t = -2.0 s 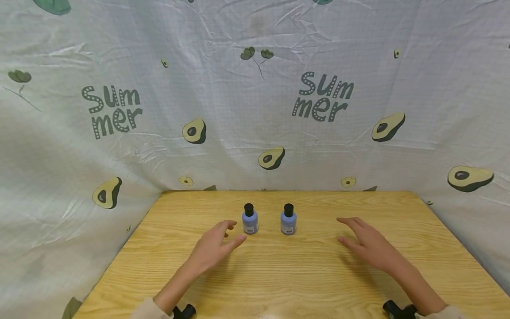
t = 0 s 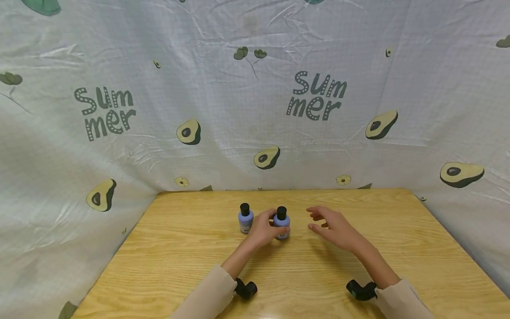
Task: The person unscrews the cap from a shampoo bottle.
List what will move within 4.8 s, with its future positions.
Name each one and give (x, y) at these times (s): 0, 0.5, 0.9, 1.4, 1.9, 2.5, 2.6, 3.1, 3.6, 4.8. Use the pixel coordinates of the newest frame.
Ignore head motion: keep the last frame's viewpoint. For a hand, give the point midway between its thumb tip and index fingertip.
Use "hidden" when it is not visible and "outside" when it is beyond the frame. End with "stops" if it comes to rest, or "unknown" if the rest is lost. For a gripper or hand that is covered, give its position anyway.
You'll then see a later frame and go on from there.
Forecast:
blue shampoo bottle: (281, 227) (279, 241) (278, 246) stops
black bottle cap: (281, 213) (282, 224) (284, 232) (286, 238) stops
left hand: (283, 221) (281, 234) (281, 242) (282, 249) stops
right hand: (303, 217) (297, 225) (293, 229) (288, 234) (286, 236) stops

